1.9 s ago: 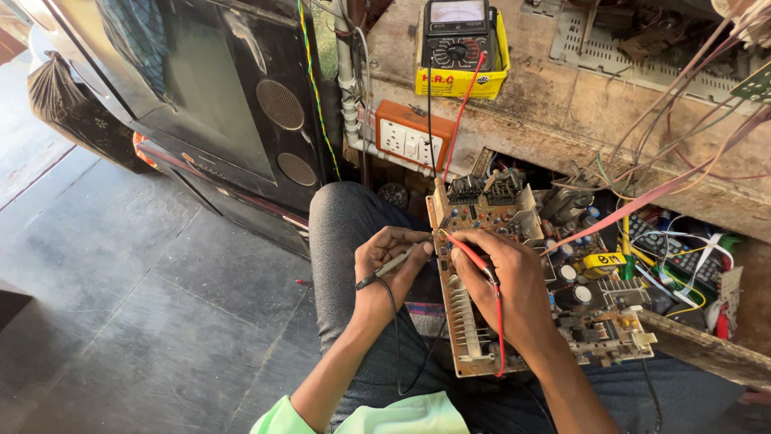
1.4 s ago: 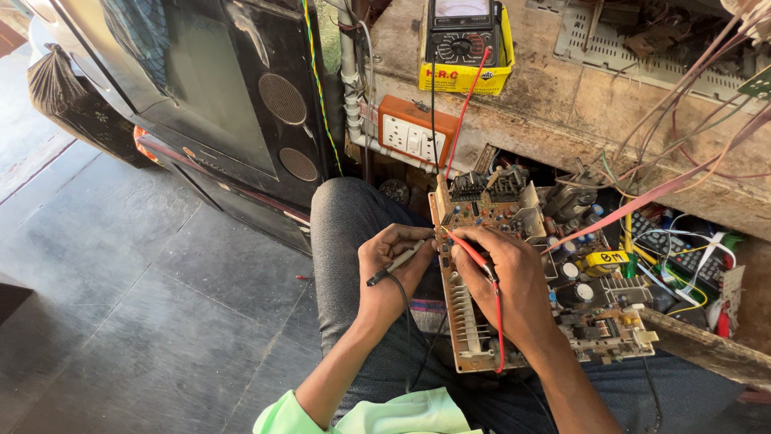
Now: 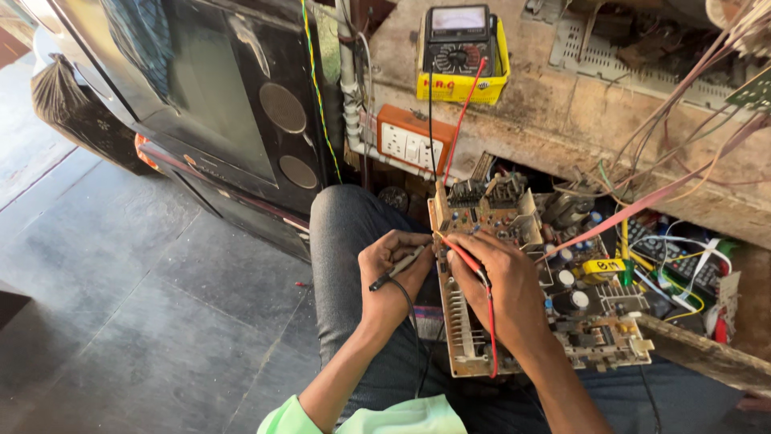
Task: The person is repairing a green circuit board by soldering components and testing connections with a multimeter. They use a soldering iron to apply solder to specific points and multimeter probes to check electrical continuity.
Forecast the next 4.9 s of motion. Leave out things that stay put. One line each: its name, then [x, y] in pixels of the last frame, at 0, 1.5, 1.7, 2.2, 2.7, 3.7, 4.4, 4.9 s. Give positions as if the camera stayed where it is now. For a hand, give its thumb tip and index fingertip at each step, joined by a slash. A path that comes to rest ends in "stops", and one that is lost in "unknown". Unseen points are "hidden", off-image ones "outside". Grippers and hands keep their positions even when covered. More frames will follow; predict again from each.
large green and brown circuit board: [534, 281] [534, 281] [534, 281] [534, 281] [534, 281] [534, 281] [531, 280] [569, 295]
red multimeter probe: [465, 257] [493, 260] [495, 260] [501, 261] [501, 260] [494, 261] [495, 252] [623, 359]
grey-black multimeter probe: [398, 268] [422, 276] [422, 276] [412, 265] [410, 263] [396, 231] [403, 225] [411, 282]
left hand: [431, 249]/[429, 243] [436, 258]/[450, 235] [437, 257]/[452, 234] [439, 243]/[446, 232] [438, 243]/[449, 233] [434, 230]/[432, 238] [440, 230]/[435, 238] [492, 252]/[476, 270]
right hand: [450, 256]/[450, 236] [476, 247]/[481, 229] [478, 248]/[483, 229] [483, 248]/[488, 231] [484, 247]/[489, 231] [479, 251]/[482, 234] [474, 256]/[475, 230] [549, 384]/[597, 313]

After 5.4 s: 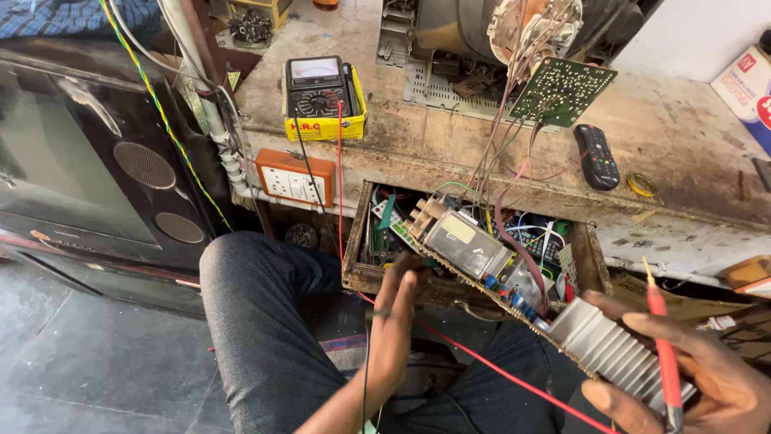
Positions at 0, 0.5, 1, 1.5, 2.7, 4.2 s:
large green and brown circuit board: [530, 295] [519, 266] [465, 246] [460, 238] [460, 250] [451, 247]
red multimeter probe: [664, 350] [687, 351] [530, 327] [534, 298] [569, 335] [569, 268]
grey-black multimeter probe: [383, 312] [325, 265] [328, 198] [326, 198] [245, 380] [254, 371]
left hand: [405, 279]/[415, 262] [371, 238]/[381, 211] [388, 179]/[393, 138] [385, 181]/[393, 144] [273, 323]/[273, 305] [274, 316]/[278, 307]
right hand: [597, 380]/[625, 314] [624, 366]/[659, 326] [525, 319]/[527, 294] [520, 290]/[521, 277] [526, 323]/[550, 307] [544, 254]/[556, 244]

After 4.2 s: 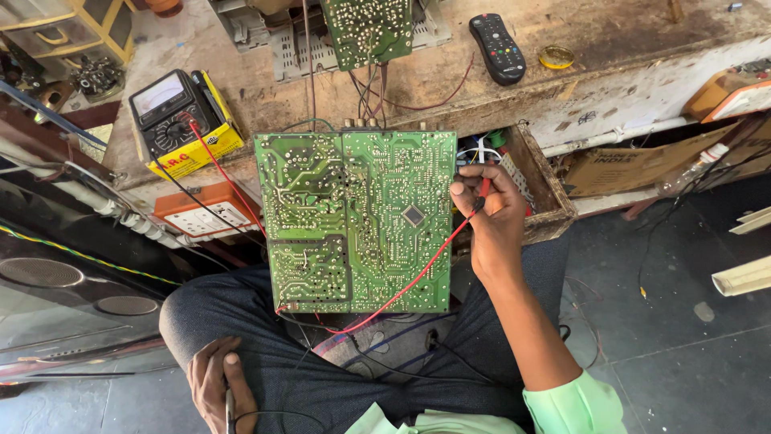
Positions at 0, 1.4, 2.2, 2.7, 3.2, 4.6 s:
red multimeter probe: [483, 193] [476, 190] [504, 194] [488, 207] [487, 211] [489, 234]
grey-black multimeter probe: [230, 410] [233, 411] [231, 412] [223, 421] [214, 424] [219, 419]
left hand: [229, 353]/[235, 342] [231, 351]/[234, 342] [230, 352]/[233, 341] [218, 361]/[230, 343] [210, 375]/[227, 339] [218, 364]/[227, 341]
right hand: [453, 189]/[463, 174] [447, 189]/[461, 174] [520, 210]/[498, 168] [477, 210]/[482, 181] [475, 211]/[481, 184] [464, 219]/[466, 206]

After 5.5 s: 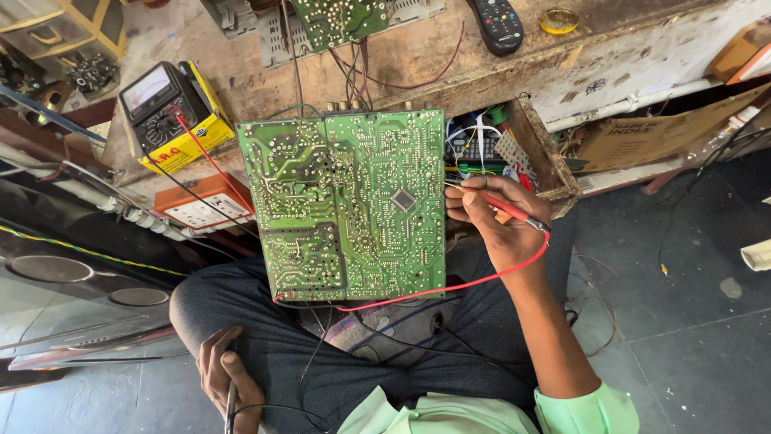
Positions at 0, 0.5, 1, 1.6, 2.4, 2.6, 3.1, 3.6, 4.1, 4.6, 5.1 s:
red multimeter probe: [500, 205] [494, 197] [502, 205] [499, 203] [503, 200] [502, 203] [502, 207] [500, 211] [445, 349] [499, 315] [468, 329]
grey-black multimeter probe: [231, 403] [233, 404] [234, 403] [235, 402] [235, 402] [236, 401] [235, 402] [235, 403] [290, 404] [477, 318] [438, 355]
right hand: [467, 193]/[464, 183] [459, 193]/[456, 185] [463, 194]/[459, 188] [464, 193]/[460, 185] [466, 192]/[463, 183] [462, 194]/[459, 185] [467, 197]/[466, 187] [466, 203]/[464, 191] [406, 351]/[391, 329] [453, 313]/[456, 295] [403, 339]/[415, 327]

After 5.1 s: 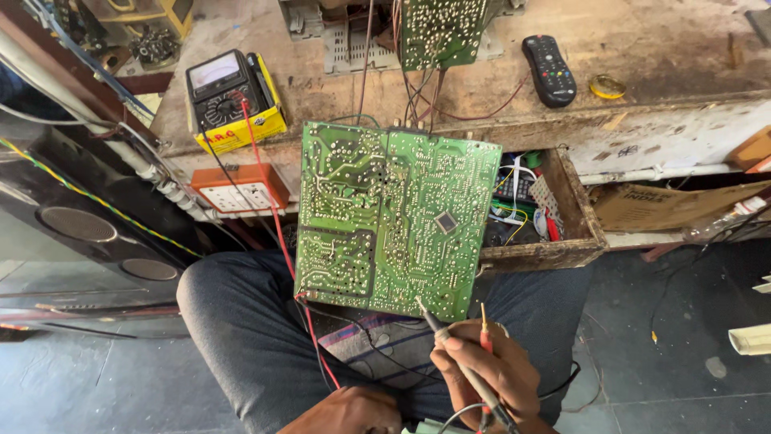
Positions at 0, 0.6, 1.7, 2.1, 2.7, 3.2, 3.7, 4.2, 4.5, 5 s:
red multimeter probe: [487, 350] [433, 364] [526, 348] [536, 347] [555, 326] [536, 370] stops
grey-black multimeter probe: [467, 368] [424, 393] [336, 370] [171, 352] [181, 343] [186, 334] hidden hidden hidden hidden
left hand: outside [406, 386]/[400, 345] [357, 358]/[345, 325] [203, 320]/[192, 298] [173, 351]/[177, 307] [197, 322]/[184, 309] [209, 326]/[183, 307] [209, 311]/[180, 289] outside/[261, 427] outside/[261, 409]
right hand: [431, 348]/[451, 336] [408, 379]/[414, 365] [503, 316]/[512, 288] [520, 330]/[529, 303] [560, 314]/[558, 293] [575, 315]/[570, 291] [571, 311]/[564, 288] [573, 308]/[566, 287] [577, 319]/[570, 295] [568, 334]/[562, 313]

